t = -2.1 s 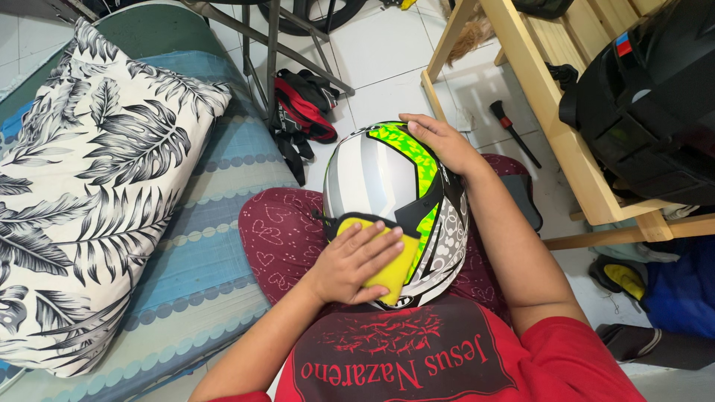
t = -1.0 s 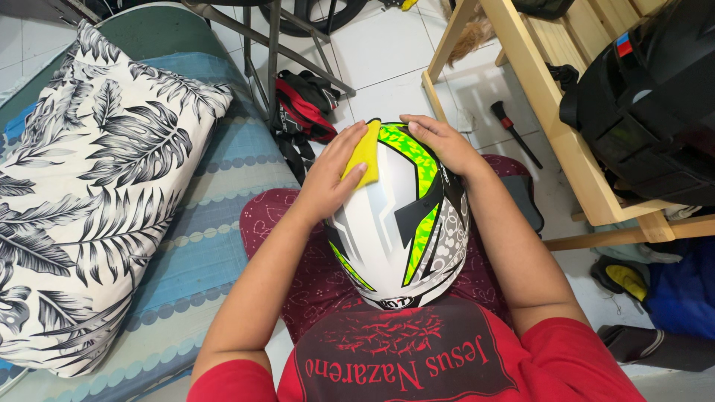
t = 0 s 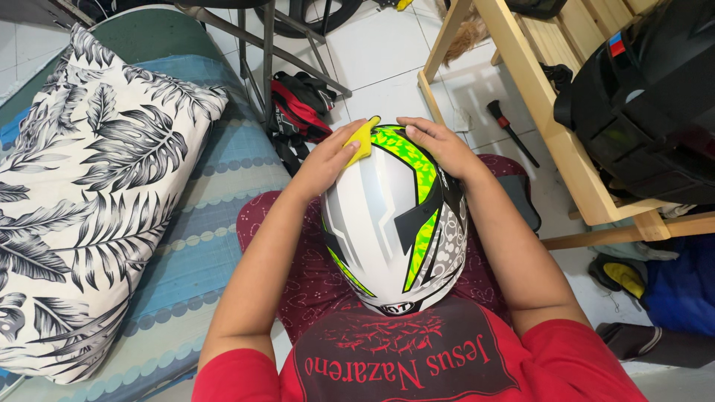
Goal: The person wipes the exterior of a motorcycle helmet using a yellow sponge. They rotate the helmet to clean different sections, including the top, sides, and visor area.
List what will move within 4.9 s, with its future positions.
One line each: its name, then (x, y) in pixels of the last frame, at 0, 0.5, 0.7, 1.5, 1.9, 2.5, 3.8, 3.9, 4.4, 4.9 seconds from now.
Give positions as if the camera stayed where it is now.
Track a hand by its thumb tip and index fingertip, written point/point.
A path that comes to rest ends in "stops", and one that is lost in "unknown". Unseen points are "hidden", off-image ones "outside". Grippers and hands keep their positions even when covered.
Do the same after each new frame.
yellow sponge cloth with black trim: (355, 143) (355, 174) (357, 197) (394, 276) (395, 271) (373, 197) (385, 143) (386, 145) (389, 175) (396, 212)
left hand: (356, 145)/(363, 122) (365, 195)/(364, 146) (372, 219)/(368, 167) (402, 311)/(424, 277) (403, 305)/(424, 268) (393, 222)/(393, 167) (389, 148)/(395, 122) (392, 153)/(397, 124) (407, 197)/(414, 154) (412, 242)/(424, 195)

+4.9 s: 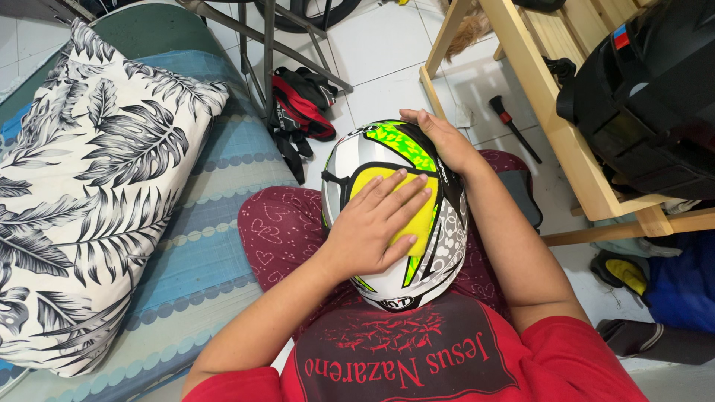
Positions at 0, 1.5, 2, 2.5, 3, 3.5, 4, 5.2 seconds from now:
yellow sponge cloth with black trim: (397, 208) (393, 162) (367, 132) (360, 129) (394, 147) (417, 187) (444, 224) (364, 263)
left hand: (413, 238)/(426, 190) (412, 181)/(415, 140) (363, 130)/(374, 118) (356, 125)/(371, 117) (415, 159)/(418, 129) (443, 215)/(449, 169) (464, 263)/(470, 219) (372, 290)/(389, 274)
right hand: (422, 112)/(402, 115) (434, 103)/(400, 115) (433, 107)/(399, 120) (434, 113)/(400, 117) (448, 107)/(401, 120) (451, 106)/(403, 119) (446, 107)/(402, 119) (438, 108)/(401, 118)

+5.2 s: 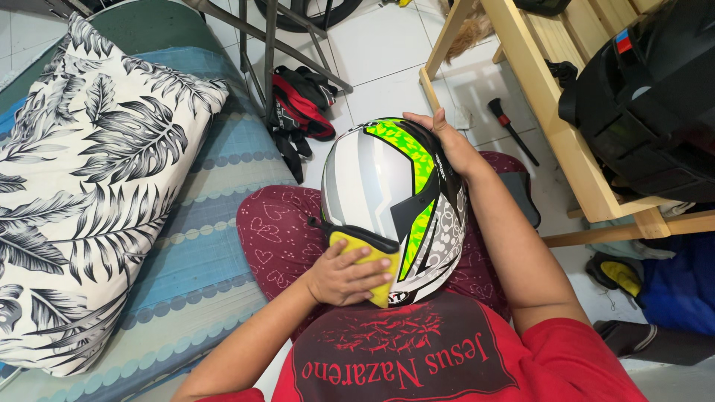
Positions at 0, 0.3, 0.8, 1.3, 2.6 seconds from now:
yellow sponge cloth with black trim: (364, 264) (342, 247) (331, 165) (370, 123) (404, 174)
left hand: (372, 290)/(390, 274) (358, 274)/(353, 234) (330, 170)/(327, 141) (371, 120)/(373, 116) (430, 197)/(434, 156)

